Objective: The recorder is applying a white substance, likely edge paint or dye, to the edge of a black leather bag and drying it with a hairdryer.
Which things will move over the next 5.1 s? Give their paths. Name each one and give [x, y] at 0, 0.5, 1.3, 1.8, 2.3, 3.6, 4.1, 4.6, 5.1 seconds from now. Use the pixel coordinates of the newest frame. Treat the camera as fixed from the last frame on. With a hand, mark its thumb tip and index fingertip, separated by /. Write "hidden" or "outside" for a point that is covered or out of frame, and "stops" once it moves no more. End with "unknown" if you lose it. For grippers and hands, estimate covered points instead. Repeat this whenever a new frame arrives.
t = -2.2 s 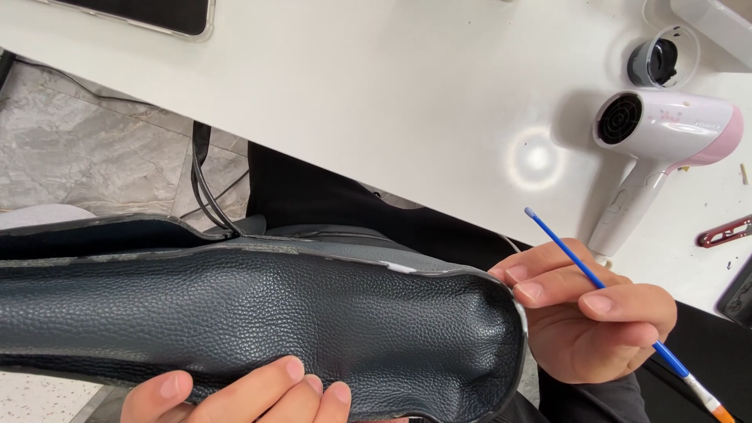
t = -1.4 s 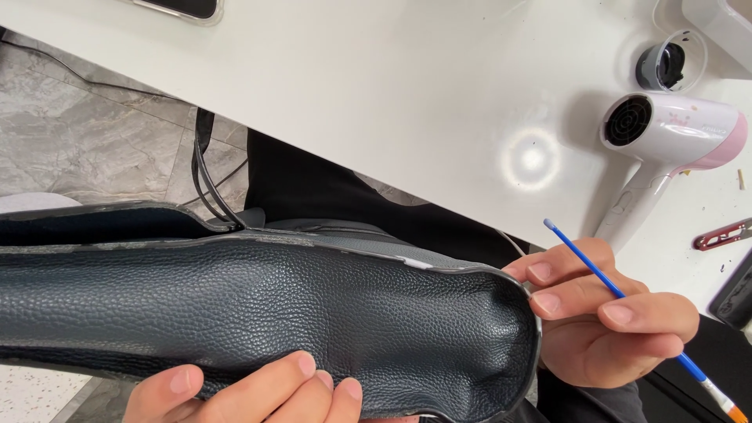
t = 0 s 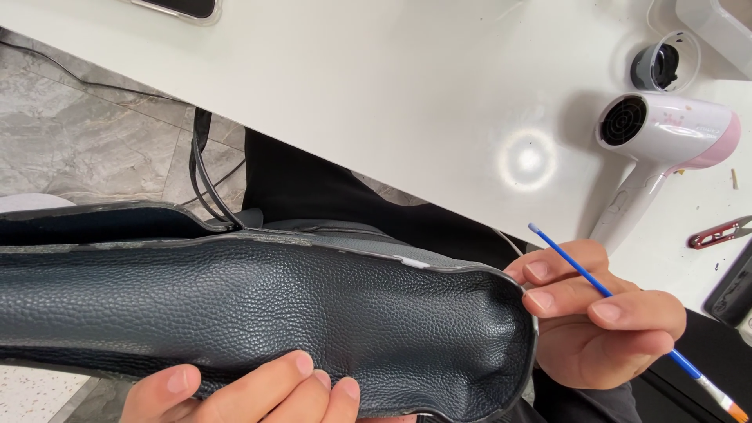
black leather bag: [269, 316] [265, 313] [271, 309] [275, 289] [271, 318] [316, 331] [345, 355] [346, 389] [306, 364]
blue paintbrush: [640, 323] [661, 319] [721, 279] [689, 265] [679, 269] [660, 255] [620, 229] [590, 237] [582, 244]
right hand: [666, 345]/[599, 303] [694, 349]/[624, 317] outside/[690, 293] outside/[705, 290] [745, 269]/[673, 293] [700, 253]/[630, 266] [664, 206]/[633, 243] [629, 203]/[602, 255] [626, 208]/[596, 269]

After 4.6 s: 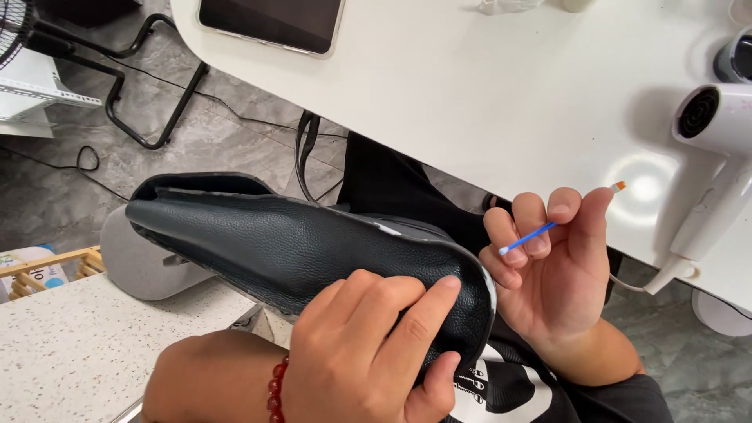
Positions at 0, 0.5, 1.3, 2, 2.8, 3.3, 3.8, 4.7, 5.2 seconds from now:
black leather bag: [315, 261] [300, 253] [294, 251] [286, 255] [256, 247] [280, 249] [286, 257] stops
blue paintbrush: [562, 219] [552, 224] [554, 228] [557, 232] [686, 270] [660, 324] [658, 314] [638, 313] [636, 311]
left hand: [453, 350]/[449, 277] [436, 344]/[465, 281] [438, 343]/[466, 293] [438, 346]/[459, 313] [409, 336]/[411, 317] [443, 358]/[433, 339] [440, 349]/[440, 319] [437, 348]/[434, 327] [437, 346]/[434, 329]
right hand: [609, 193]/[560, 228] [603, 196]/[552, 239] [605, 201]/[550, 242] [611, 203]/[552, 246] [751, 263]/[644, 282] outside/[679, 319] outside/[681, 307] [746, 339]/[663, 305] [742, 333]/[665, 305]

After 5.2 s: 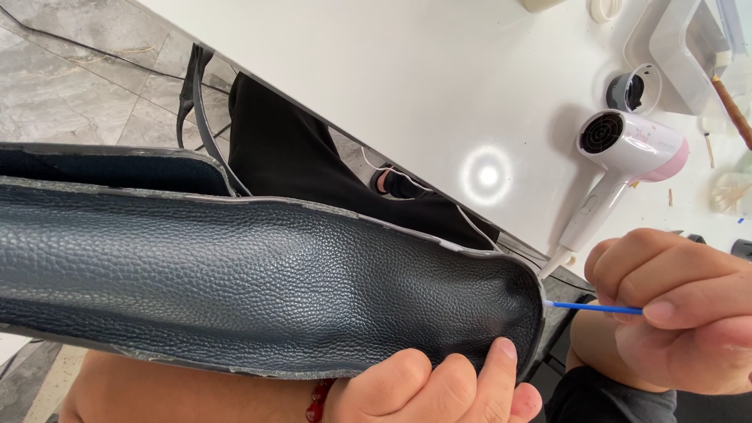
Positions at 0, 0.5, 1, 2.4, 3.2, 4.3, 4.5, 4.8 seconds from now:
black leather bag: [253, 280] [252, 280] [251, 280] [249, 281] [273, 286] [294, 290] stops
blue paintbrush: [642, 311] [648, 317] [644, 321] [638, 318] [661, 257] [666, 278] [666, 285] [665, 277]
left hand: [515, 382]/[491, 357] [515, 385]/[491, 359] [516, 384]/[493, 358] [531, 383]/[493, 375] [537, 389]/[513, 373] [550, 381]/[512, 379] [553, 379]/[504, 383] [548, 379]/[503, 386]
right hand: [751, 332]/[661, 305] outside/[665, 309] outside/[662, 314] outside/[657, 314] [671, 253]/[613, 273] [665, 274]/[611, 280] [663, 282]/[610, 286] [661, 275]/[609, 280]

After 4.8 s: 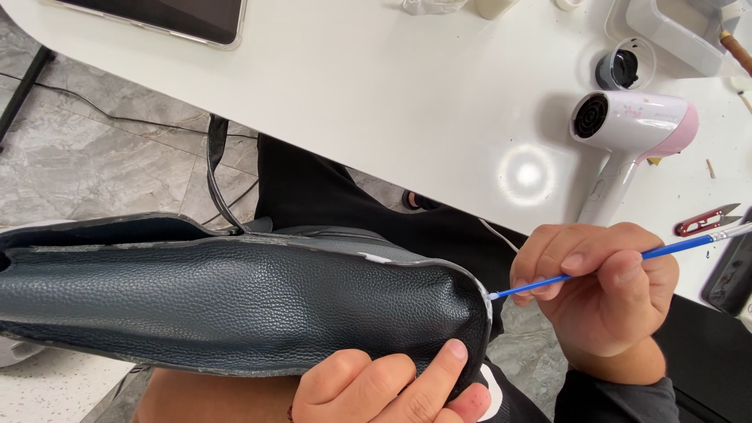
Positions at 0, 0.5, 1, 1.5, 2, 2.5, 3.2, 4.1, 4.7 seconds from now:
black leather bag: [237, 302] [236, 303] [238, 301] [249, 299] [257, 299] [258, 298] [283, 337] outside [299, 420]
blue paintbrush: [635, 257] [635, 257] [632, 250] [629, 251] [626, 250] [630, 248] [634, 220] [526, 72] [545, 57]
crumpled white tissue: [435, 5] [435, 5] [435, 5] [435, 5] [435, 5] [435, 5] [435, 5] [435, 5] outside
left hand: [481, 372]/[443, 380] [482, 373]/[445, 380] [482, 369]/[446, 381] [486, 379]/[455, 351] [492, 380]/[453, 359] [490, 378]/[446, 366] [494, 387]/[448, 409] [478, 416]/[464, 411] [493, 404]/[473, 394]
right hand: [629, 255]/[575, 266] [630, 252]/[576, 263] [627, 248]/[574, 263] [625, 247]/[573, 262] [618, 252]/[566, 266] [624, 246]/[573, 262] [638, 212]/[588, 240] [540, 82]/[543, 76] [475, 52]/[460, 7]

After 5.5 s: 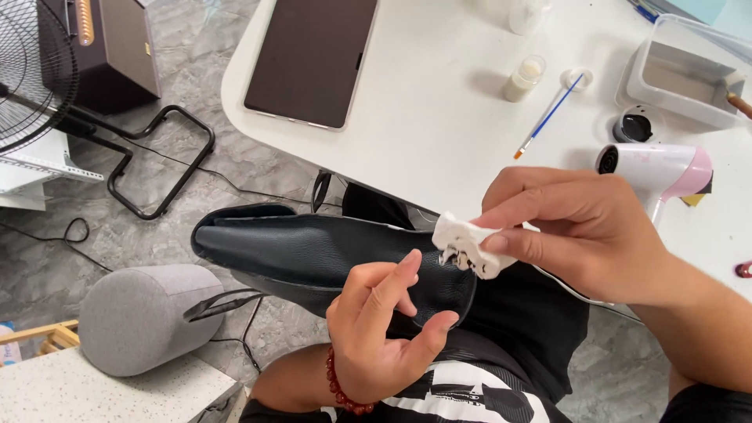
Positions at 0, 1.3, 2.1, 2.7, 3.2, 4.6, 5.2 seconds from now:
black leather bag: [327, 264] [327, 264] [316, 244] [312, 238] [309, 237] [300, 241] [298, 241]
crumpled white tissue: [472, 246] [407, 291] [474, 265] [505, 269] [485, 280] [493, 275] [485, 271]
left hand: [454, 311]/[413, 253] [412, 297]/[408, 277] [468, 328]/[435, 312] [465, 327]/[429, 313] [463, 324]/[429, 314] [456, 328]/[416, 325] [458, 327]/[415, 324]
right hand: [497, 246]/[477, 234] [425, 306]/[398, 290] [491, 277]/[461, 247] [525, 290]/[493, 269] [503, 293]/[474, 275] [508, 283]/[490, 268] [486, 291]/[472, 274]

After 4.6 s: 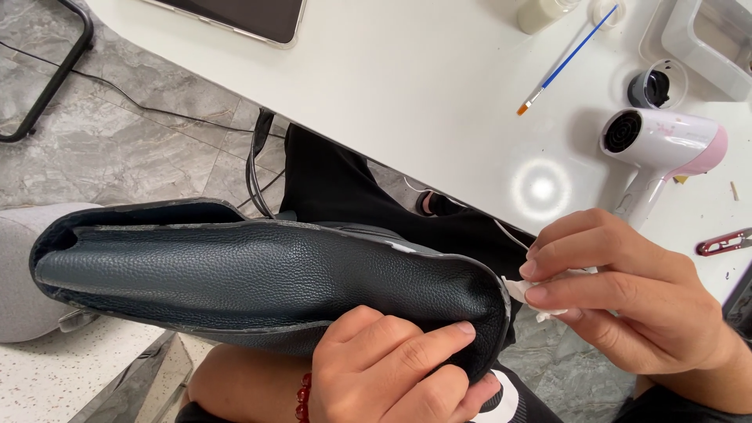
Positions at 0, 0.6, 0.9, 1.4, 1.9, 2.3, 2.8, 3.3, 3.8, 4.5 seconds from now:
crumpled white tissue: [535, 296] [523, 289] [539, 290] [531, 288] [546, 279] [545, 278] [533, 275] [531, 287] [541, 283] [535, 289]
right hand: [552, 307]/[535, 290] [518, 311]/[511, 297] [529, 304]/[519, 290] [524, 312]/[511, 295] [539, 301]/[519, 286] [532, 296]/[519, 278] [521, 297]/[512, 281] [522, 308]/[509, 293] [522, 303]/[518, 288] [516, 303]/[516, 291]

